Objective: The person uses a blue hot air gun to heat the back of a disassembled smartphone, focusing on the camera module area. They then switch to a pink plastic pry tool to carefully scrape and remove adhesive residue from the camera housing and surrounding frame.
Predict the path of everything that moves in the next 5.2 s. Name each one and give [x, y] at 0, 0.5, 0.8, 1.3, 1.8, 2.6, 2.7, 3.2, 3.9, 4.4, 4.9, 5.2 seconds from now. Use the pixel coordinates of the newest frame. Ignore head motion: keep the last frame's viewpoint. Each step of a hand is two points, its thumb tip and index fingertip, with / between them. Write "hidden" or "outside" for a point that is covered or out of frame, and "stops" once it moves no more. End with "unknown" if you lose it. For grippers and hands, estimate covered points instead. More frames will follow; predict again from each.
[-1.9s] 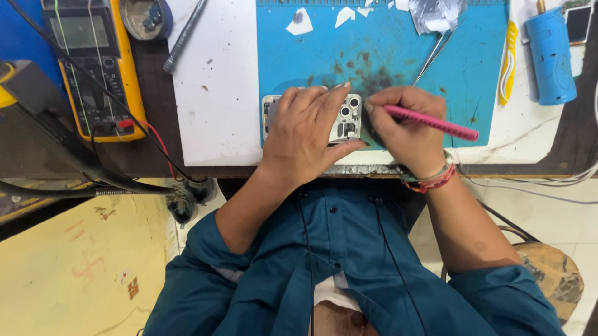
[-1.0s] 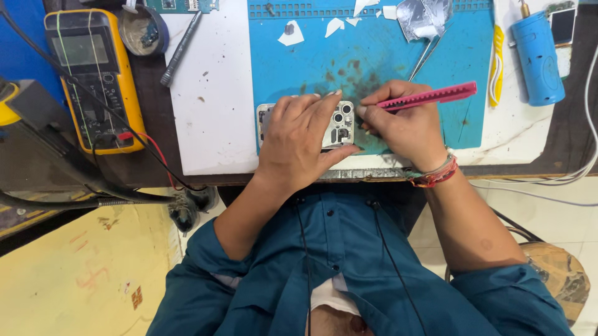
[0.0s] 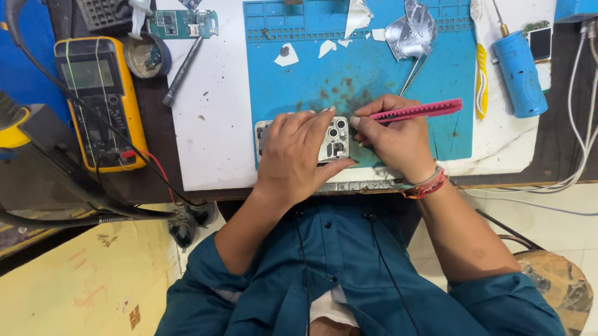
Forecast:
pink plastic pry knife: [409, 113] [409, 110] [410, 112] [409, 102] [410, 106] [409, 103] [408, 101] [410, 98] [408, 102] stops

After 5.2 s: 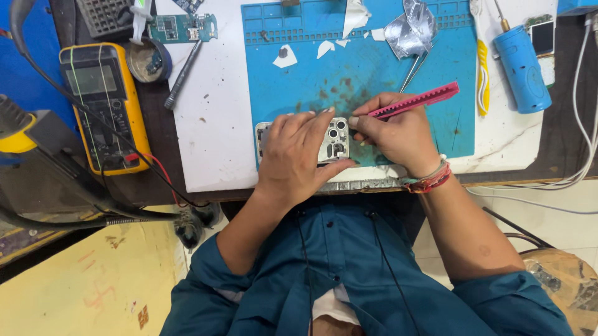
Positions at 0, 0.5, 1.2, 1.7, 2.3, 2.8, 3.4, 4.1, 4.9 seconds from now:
pink plastic pry knife: [407, 105] [407, 109] [410, 130] [403, 140] [395, 146] [395, 147] [397, 143] [397, 150] [393, 163]
left hand: [353, 165]/[330, 109] [353, 166]/[331, 109] [353, 164]/[331, 109] [336, 170]/[327, 109] stops
right hand: [355, 121]/[357, 119] [355, 122]/[358, 120] [357, 130]/[358, 125] [351, 137]/[353, 128] [353, 134]/[353, 130] [353, 134]/[353, 130] [353, 134]/[353, 129] [352, 138]/[352, 133] [350, 140]/[352, 136]

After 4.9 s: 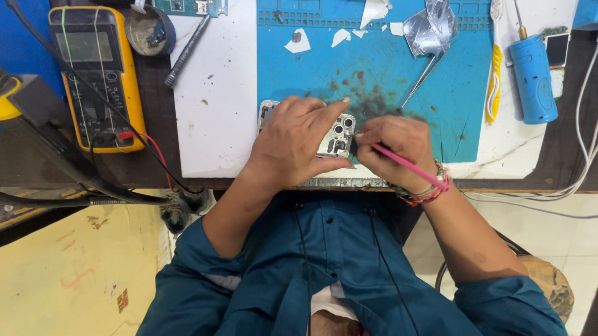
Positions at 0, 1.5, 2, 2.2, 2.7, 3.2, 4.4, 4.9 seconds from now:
white disassembled smartphone: [306, 129] [307, 127] [306, 128] [304, 129] [302, 137] [314, 123] [330, 104] [339, 95]
pink plastic pry knife: [405, 163] [409, 143] [404, 147] [419, 136] [394, 163] [374, 201] [397, 176] [403, 170]
left hand: [350, 166]/[343, 97] [351, 166]/[343, 97] [351, 167]/[343, 95] [351, 169]/[344, 96] [319, 193]/[295, 169] [340, 200]/[297, 140] [329, 163]/[311, 114] [330, 156]/[322, 111]
right hand: [362, 137]/[365, 133] [365, 124]/[368, 120] [364, 124]/[365, 119] [366, 119]/[369, 113] [358, 127]/[358, 116] [354, 164]/[354, 149] [366, 151]/[371, 141] [360, 150]/[364, 144]

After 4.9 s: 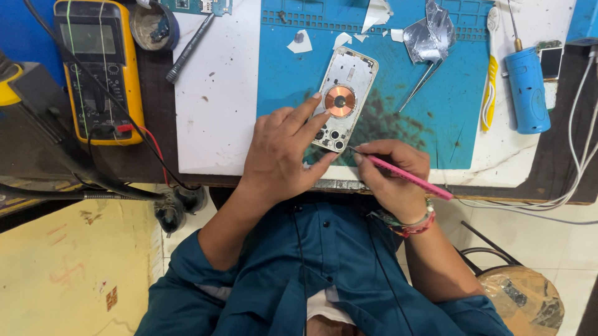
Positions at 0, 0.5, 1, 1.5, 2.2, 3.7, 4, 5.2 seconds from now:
pink plastic pry knife: [403, 174] [394, 179] [389, 188] [391, 189] [386, 194] [394, 189] [385, 194] [389, 190]
right hand: [361, 154]/[365, 148] [355, 156]/[359, 155] [355, 162]/[358, 161] [356, 163]/[359, 161] [355, 165]/[358, 164] [358, 159]/[362, 158] [351, 165]/[356, 163] [356, 159]/[361, 157]

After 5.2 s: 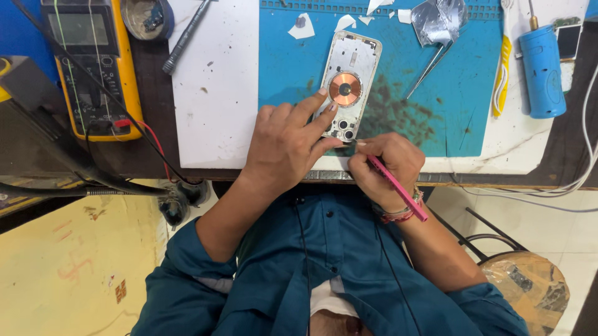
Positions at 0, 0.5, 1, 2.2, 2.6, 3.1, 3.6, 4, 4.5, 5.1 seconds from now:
pink plastic pry knife: [393, 182] [392, 183] [392, 184] [400, 179] [393, 186] [405, 179] [395, 231] [395, 225] [442, 202] [411, 200]
left hand: [339, 144]/[333, 106] [340, 144]/[332, 106] [340, 144]/[332, 107] [340, 143]/[333, 109] [341, 145]/[333, 112] [343, 161]/[339, 122] [337, 222]/[335, 218] [334, 224]/[310, 221] [294, 206]/[299, 192] [339, 216]/[329, 214]
right hand: [359, 150]/[364, 148] [361, 149]/[366, 147] [362, 149]/[367, 147] [364, 147]/[369, 146] [360, 152]/[366, 152] [364, 155]/[370, 155] [349, 228]/[353, 221] [349, 234]/[353, 224] [393, 193]/[403, 183] [375, 196]/[380, 194]

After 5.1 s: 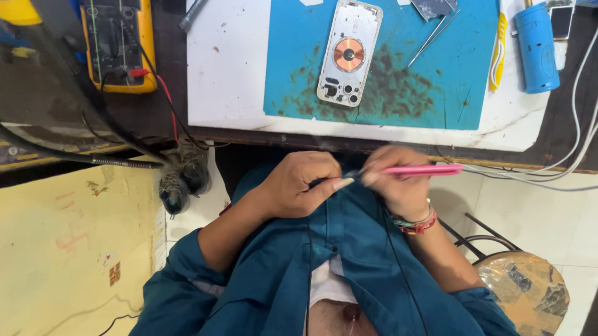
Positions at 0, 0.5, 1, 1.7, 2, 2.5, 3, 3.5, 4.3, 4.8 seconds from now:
pink plastic pry knife: [411, 171] [407, 99] [411, 109] [415, 101] [415, 100] [415, 100] [419, 92] [421, 88] [422, 73] [420, 76]
left hand: [339, 185]/[329, 184] [348, 110]/[330, 49] [349, 108]/[333, 48] stops
right hand: [375, 169]/[380, 166] [363, 92]/[368, 84] [365, 94]/[368, 89] [369, 90]/[373, 87] [367, 91]/[371, 87] [368, 88]/[372, 85] [367, 87]/[372, 86] stops

